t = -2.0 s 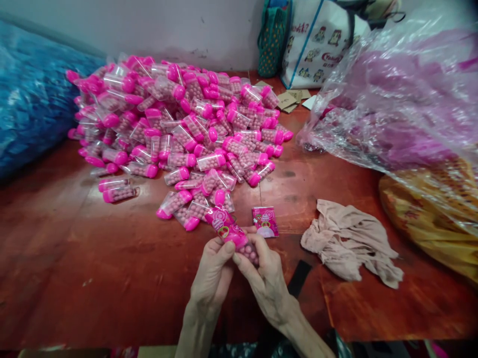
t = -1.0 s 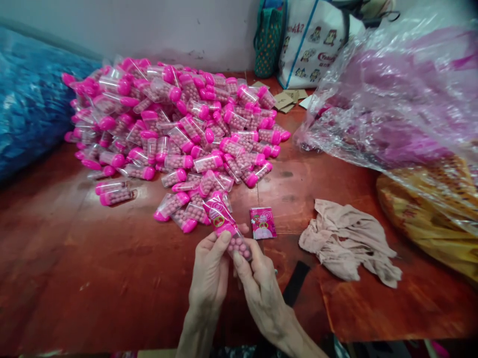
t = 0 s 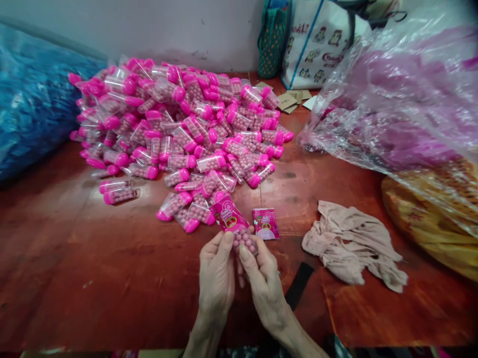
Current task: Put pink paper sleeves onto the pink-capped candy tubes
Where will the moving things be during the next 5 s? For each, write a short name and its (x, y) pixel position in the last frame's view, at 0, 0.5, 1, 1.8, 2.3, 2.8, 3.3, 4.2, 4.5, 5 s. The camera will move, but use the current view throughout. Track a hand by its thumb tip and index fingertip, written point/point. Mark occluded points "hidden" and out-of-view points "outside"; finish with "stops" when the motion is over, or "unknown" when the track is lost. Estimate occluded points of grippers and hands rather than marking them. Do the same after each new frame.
pink-capped candy tube: (243, 240) (244, 238) (244, 239) (252, 261) hidden hidden hidden hidden hidden hidden
pink printed sleeve: (229, 216) (231, 223) (243, 232) (253, 263) hidden hidden hidden hidden hidden hidden
left hand: (236, 233)/(240, 232) (239, 235)/(243, 229) (248, 243)/(251, 244) (264, 281)/(267, 278) unknown
right hand: (244, 249)/(237, 254) (243, 249)/(235, 250) (240, 256)/(249, 226) (249, 298)/(254, 249) (304, 252)/(304, 236) (337, 264)/(346, 245) (340, 253)/(331, 239) (282, 223)/(276, 226) (282, 222)/(278, 223) (281, 221)/(279, 222)

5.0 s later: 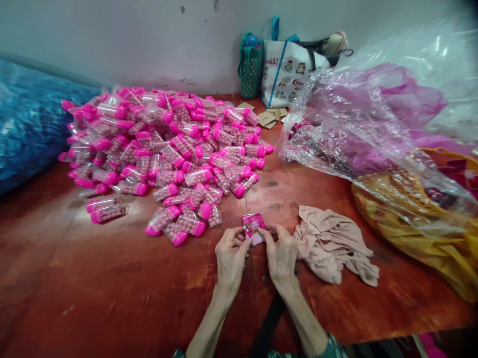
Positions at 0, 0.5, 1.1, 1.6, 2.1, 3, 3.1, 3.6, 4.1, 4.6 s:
pink printed sleeve: (254, 228) (254, 227) (263, 223) (251, 241) (241, 254) (230, 250) (230, 250) (229, 257) (223, 254) (158, 263)
left hand: (250, 238)/(246, 231) (250, 237)/(246, 232) (250, 237)/(246, 232) (251, 239)/(250, 233) (242, 250)/(240, 251) (235, 249)/(227, 238) (234, 253)/(219, 232) (224, 251)/(227, 249) (217, 251)/(216, 248) (142, 263)/(138, 263)
right hand: (264, 228)/(264, 230) (268, 226)/(263, 237) (278, 225)/(271, 227) (265, 240)/(259, 249) (246, 256)/(244, 265) (243, 253)/(237, 263) (244, 252)/(239, 265) (239, 255)/(233, 253) (235, 253)/(232, 264) (189, 235)/(182, 219)

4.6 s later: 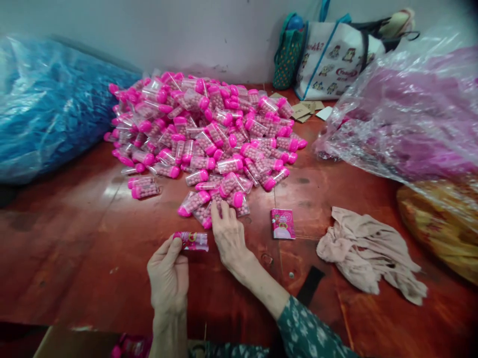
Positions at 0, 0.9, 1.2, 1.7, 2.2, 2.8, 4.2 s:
pink-capped candy tube: (221, 211) (248, 232) (249, 241) (263, 242) (260, 235) (259, 235) (261, 239)
pink printed sleeve: (191, 241) (208, 233) (217, 231) (237, 228) (236, 219) (236, 216) (241, 213)
left hand: (180, 238)/(177, 238) (198, 234)/(192, 229) (210, 231)/(203, 225) (232, 226)/(225, 218) (242, 223)/(237, 211) (238, 225)/(241, 221) (251, 229)/(257, 223)
right hand: (220, 219)/(214, 204) (251, 239)/(248, 226) (249, 249)/(245, 237) (267, 251)/(260, 233) (268, 250)/(264, 226) (265, 252)/(262, 225) (260, 250)/(255, 231)

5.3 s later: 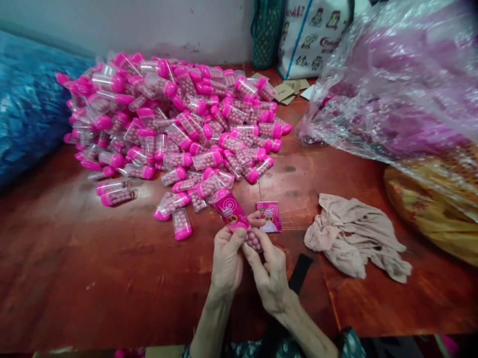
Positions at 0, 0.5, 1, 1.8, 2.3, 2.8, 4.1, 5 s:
pink-capped candy tube: (247, 236) (250, 235) (244, 234) (265, 233) (267, 239) (269, 249) (267, 231) (136, 267)
pink printed sleeve: (231, 211) (236, 208) (233, 205) (282, 216) (279, 218) (271, 223) (266, 224) (132, 265)
left hand: (247, 227)/(253, 222) (240, 226)/(249, 218) (240, 230)/(247, 222) (269, 243)/(263, 230) (267, 241)/(259, 218) (257, 235)/(272, 229) (272, 238)/(277, 229) (173, 263)/(181, 263)
right hand: (249, 248)/(245, 231) (249, 243)/(243, 230) (263, 240)/(256, 231) (269, 229)/(267, 227) (267, 232)/(262, 236) (267, 235)/(264, 240) (270, 247)/(279, 234) (307, 251)/(310, 235)

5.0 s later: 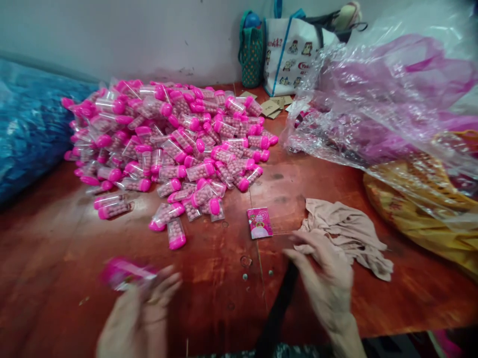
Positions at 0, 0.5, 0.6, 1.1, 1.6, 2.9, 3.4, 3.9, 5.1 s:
pink printed sleeve: (259, 223) (259, 223) (259, 223) (260, 220) (262, 218) (264, 232) (265, 234) (261, 235) (247, 236)
right hand: (290, 252)/(293, 237) (330, 253)/(328, 245) (330, 248)/(328, 249) (268, 228)/(275, 228) (274, 223)/(270, 231) (273, 233)/(273, 247) (267, 237)/(269, 251) (265, 237)/(262, 253) (257, 240)/(251, 229)

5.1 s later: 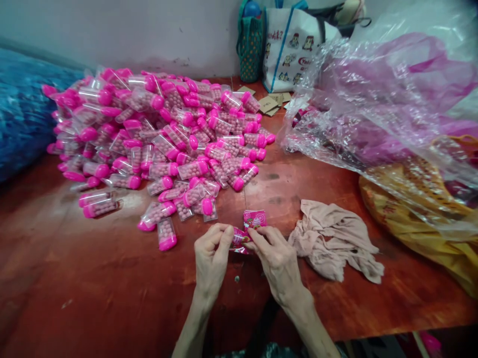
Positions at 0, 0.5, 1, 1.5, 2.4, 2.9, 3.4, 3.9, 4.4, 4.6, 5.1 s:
pink-capped candy tube: (208, 209) (208, 209) (208, 209) (220, 214) (222, 265) (225, 263) (227, 259) (229, 248) (234, 249) (231, 243) (234, 238)
pink printed sleeve: (240, 240) (237, 243) (184, 241) (172, 236) (201, 237) (203, 237) (211, 229) (215, 220) (221, 220) (218, 215) (219, 216)
left hand: (234, 233)/(242, 241) (228, 230)/(234, 232) (176, 236)/(170, 234) (160, 234)/(158, 232) (191, 233)/(182, 227) (202, 235)/(188, 226) (210, 230)/(200, 216) (225, 234)/(227, 230) (228, 237)/(233, 232) (224, 230)/(231, 227) (230, 233)/(234, 226)
right hand: (250, 243)/(244, 231) (250, 241)/(243, 242) (214, 224)/(213, 223) (219, 216)/(222, 215) (224, 260)/(225, 243) (224, 257)/(228, 245) (225, 256)/(231, 242) (234, 241)/(235, 240) (236, 244)/(234, 242) (234, 243)/(230, 235) (235, 247)/(230, 237)

